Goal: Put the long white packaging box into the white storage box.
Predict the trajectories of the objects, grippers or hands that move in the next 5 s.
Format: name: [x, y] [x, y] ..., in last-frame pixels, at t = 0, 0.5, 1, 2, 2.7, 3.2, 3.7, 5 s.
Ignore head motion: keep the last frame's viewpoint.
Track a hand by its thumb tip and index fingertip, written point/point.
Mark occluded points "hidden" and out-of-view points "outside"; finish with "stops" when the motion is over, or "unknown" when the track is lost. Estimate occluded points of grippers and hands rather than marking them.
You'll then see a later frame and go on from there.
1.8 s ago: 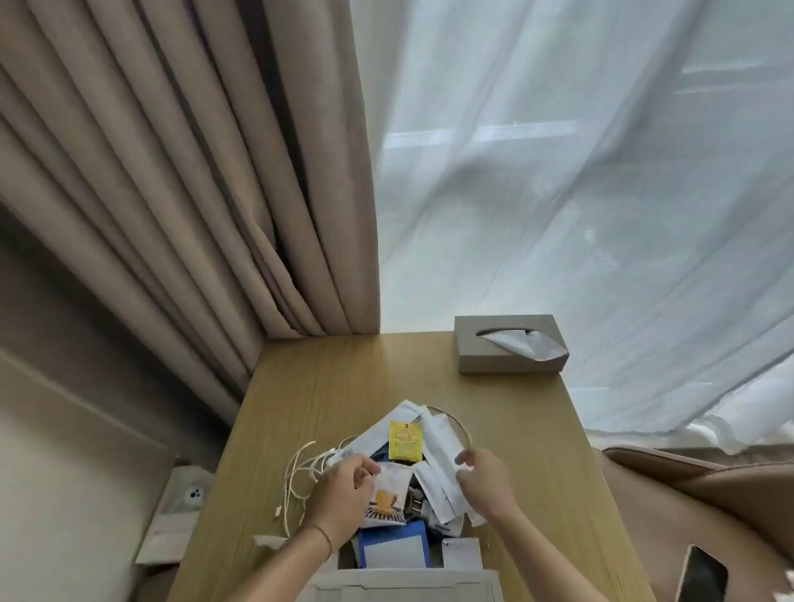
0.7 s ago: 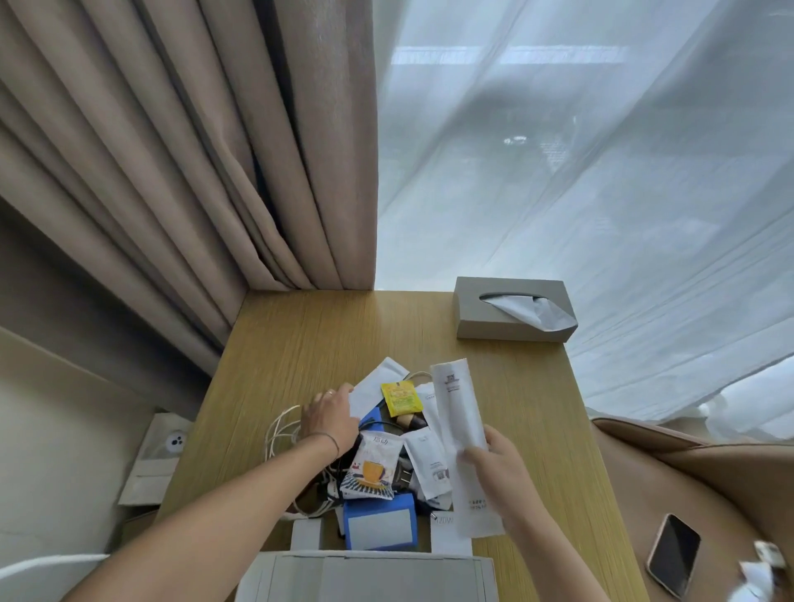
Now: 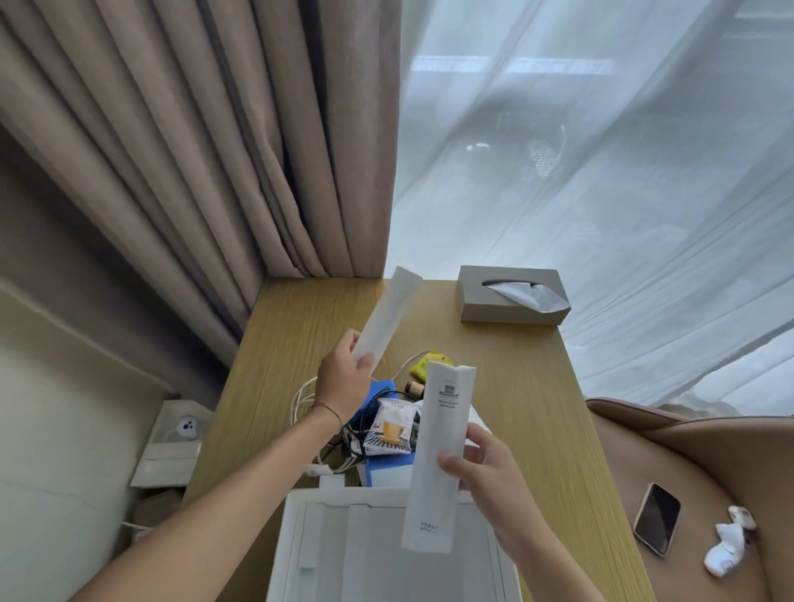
long white packet with logo: [439, 457] [391, 570] outside hidden outside stops
long frosted white packet: [383, 323] [330, 388] [284, 462] outside outside [412, 594] stops
long white packet with crimped ends: [459, 402] [459, 402] [459, 402] [459, 402] [459, 402] [459, 402] [459, 402] [523, 430]
white square sachet with logo: [440, 426] [440, 426] [440, 426] [440, 426] [440, 426] [440, 426] [440, 426] [459, 416]
left hand: [368, 354]/[369, 351] [327, 416]/[336, 412] [286, 480]/[299, 471] outside outside [426, 531]/[420, 545] [433, 442]/[439, 438] [474, 427]/[421, 382]
right hand: [442, 464]/[434, 437] [392, 566]/[386, 543] [381, 592]/[380, 580] [450, 547]/[444, 564] [456, 554]/[451, 569] [477, 468]/[470, 477] [483, 414]/[475, 400] [523, 445]/[520, 423]

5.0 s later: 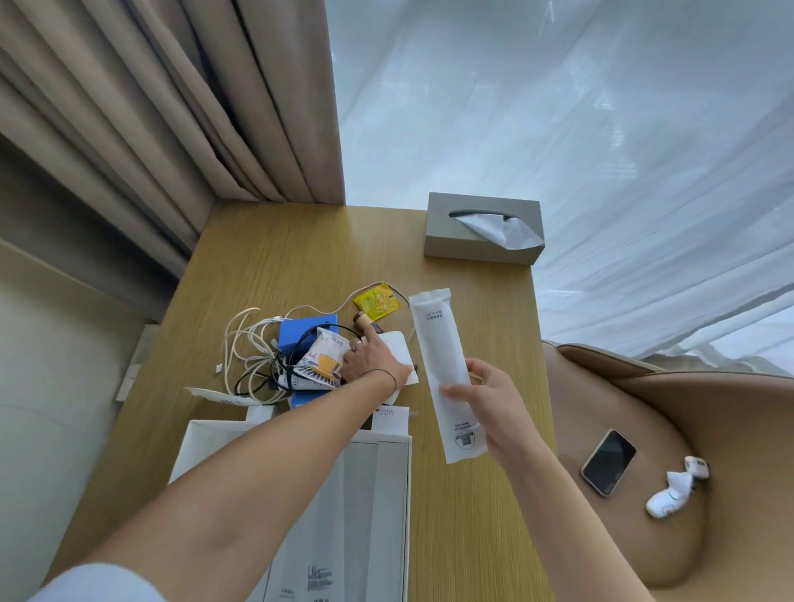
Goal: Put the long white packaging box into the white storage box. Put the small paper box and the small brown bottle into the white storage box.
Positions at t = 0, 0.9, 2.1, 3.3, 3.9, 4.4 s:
long white packet with crimped ends: [447, 375] [384, 476] [352, 551] [353, 562] stops
white square sachet with logo: [397, 356] [349, 373] [240, 490] [305, 562] stops
left hand: [411, 368]/[360, 319] [349, 368]/[340, 337] [230, 478]/[229, 446] [301, 534]/[303, 524] [286, 467]/[294, 463] [213, 382]/[226, 386]
right hand: [441, 391]/[442, 368] [392, 450]/[384, 432] [352, 515]/[349, 507] [349, 479]/[343, 481] [337, 391]/[324, 393] [311, 354]/[348, 324]

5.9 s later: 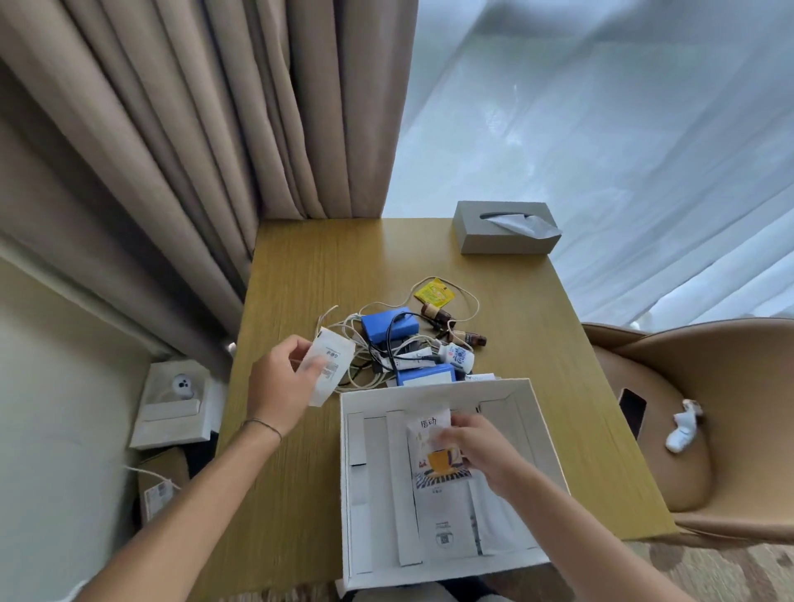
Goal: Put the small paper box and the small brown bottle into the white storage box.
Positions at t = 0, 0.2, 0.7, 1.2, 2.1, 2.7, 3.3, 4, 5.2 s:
small white sachet with printed text: [326, 365] [343, 374] [400, 410] [461, 447] [471, 444] stops
small brown bottle: [469, 338] [469, 338] [469, 338] [469, 338] [469, 338] [469, 338] [466, 333] [494, 326] [458, 363]
small brown bottle: [438, 315] [438, 315] [438, 315] [438, 315] [438, 315] [438, 315] [438, 315] [446, 320] [415, 319]
left hand: [321, 357]/[319, 360] [337, 362]/[332, 358] [393, 399]/[382, 386] [458, 454]/[448, 448] [467, 436]/[452, 443] [472, 366]/[477, 364] [437, 332]/[442, 331] [439, 308]/[451, 307] [430, 318]/[429, 303]
right hand: [433, 443]/[426, 432] [429, 438]/[425, 427] [438, 425]/[444, 428] [506, 398]/[496, 403] [521, 409]/[509, 414] [500, 345]/[488, 347] [481, 333]/[469, 325] [493, 339]/[495, 331] [455, 359]/[453, 346]

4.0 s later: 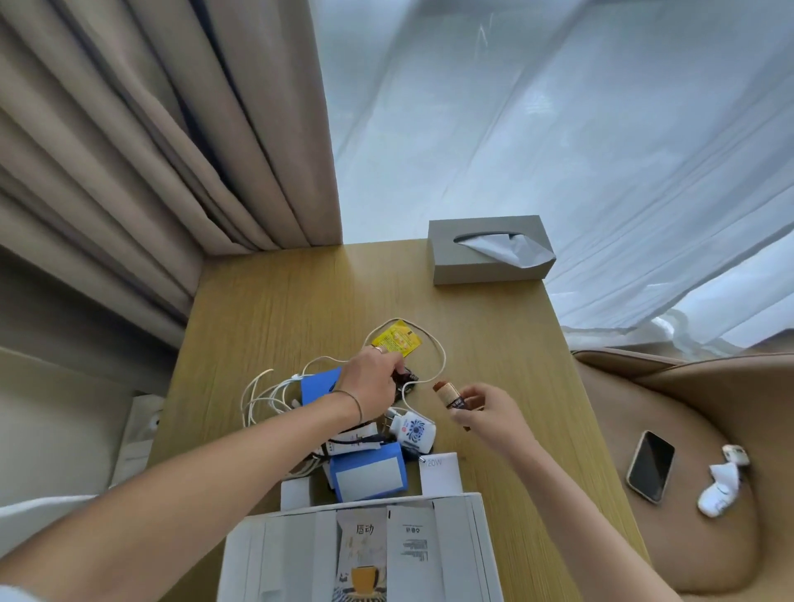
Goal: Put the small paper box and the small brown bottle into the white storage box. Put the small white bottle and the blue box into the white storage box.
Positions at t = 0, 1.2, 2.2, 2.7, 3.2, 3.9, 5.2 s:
small brown bottle: [450, 397] [353, 502] outside outside stops
small brown bottle: [403, 377] [331, 412] [238, 526] [234, 545] [258, 556] outside [300, 597]
left hand: [384, 373]/[402, 368] [337, 422]/[328, 409] [228, 544]/[219, 526] [224, 564]/[213, 549] [248, 565]/[239, 523] [290, 587]/[298, 542] [353, 472]/[366, 464]
right hand: [450, 414]/[455, 401] [352, 498]/[362, 466] outside outside outside outside [406, 428]/[390, 422]

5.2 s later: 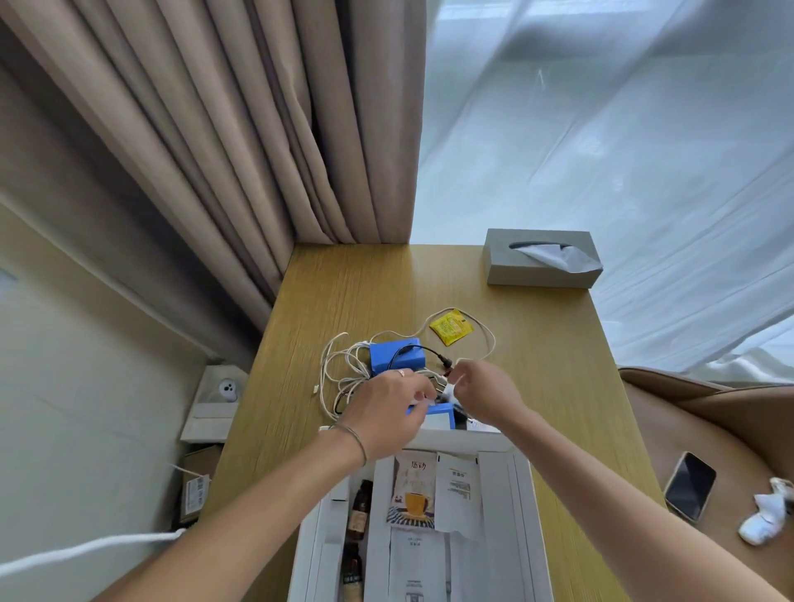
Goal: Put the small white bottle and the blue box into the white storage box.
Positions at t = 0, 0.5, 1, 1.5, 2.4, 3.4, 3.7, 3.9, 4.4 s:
small white bottle with blue label: [452, 392] [449, 389] [460, 381] [480, 397] [404, 484] [360, 469] stops
white tube with black cap: [414, 394] [414, 394] [426, 392] [416, 381] [392, 357] [328, 458] [361, 512] [362, 549] [352, 569]
left hand: [425, 396]/[434, 394] [401, 383]/[411, 380] [415, 381]/[426, 373] [426, 385]/[425, 386] [380, 337]/[372, 344] [316, 415]/[314, 417] [365, 466]/[370, 468] [372, 491]/[382, 497] [360, 513]/[364, 507]
right hand: [463, 383]/[448, 379] [460, 386]/[459, 384] [456, 393]/[471, 387] [461, 405]/[477, 382] [391, 487]/[402, 464] [353, 468]/[364, 473] [405, 480]/[399, 470] [415, 492]/[409, 488] [422, 502]/[415, 499]

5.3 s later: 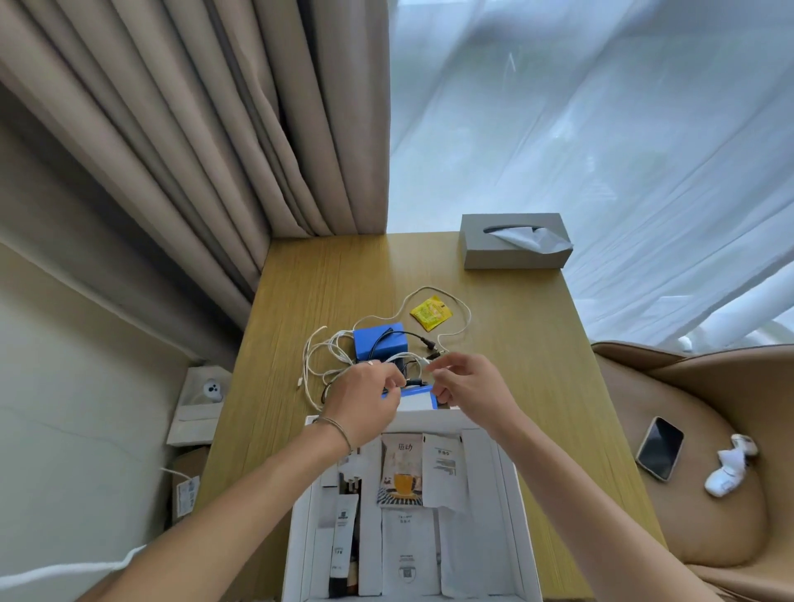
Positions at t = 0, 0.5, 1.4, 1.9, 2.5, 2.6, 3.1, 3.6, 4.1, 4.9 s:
blue box with white label and black cable: [417, 398] [417, 398] [427, 386] [408, 375] [364, 429] [355, 435] [399, 447] [429, 448] stops
left hand: [395, 383]/[403, 381] [382, 376]/[373, 383] [414, 349]/[402, 366] [400, 329]/[388, 339] [370, 435]/[383, 406] [353, 434]/[372, 410] [388, 447]/[393, 437] [411, 459]/[412, 474] [420, 454]/[412, 477] [386, 464]/[380, 480]
right hand: [438, 372]/[427, 371] [445, 358]/[434, 359] [463, 349]/[447, 343] [403, 317]/[427, 343] [422, 348]/[427, 386] [438, 383]/[426, 417] [426, 450]/[422, 470] [456, 469]/[449, 473] [466, 505]/[464, 476] [449, 544]/[444, 554]

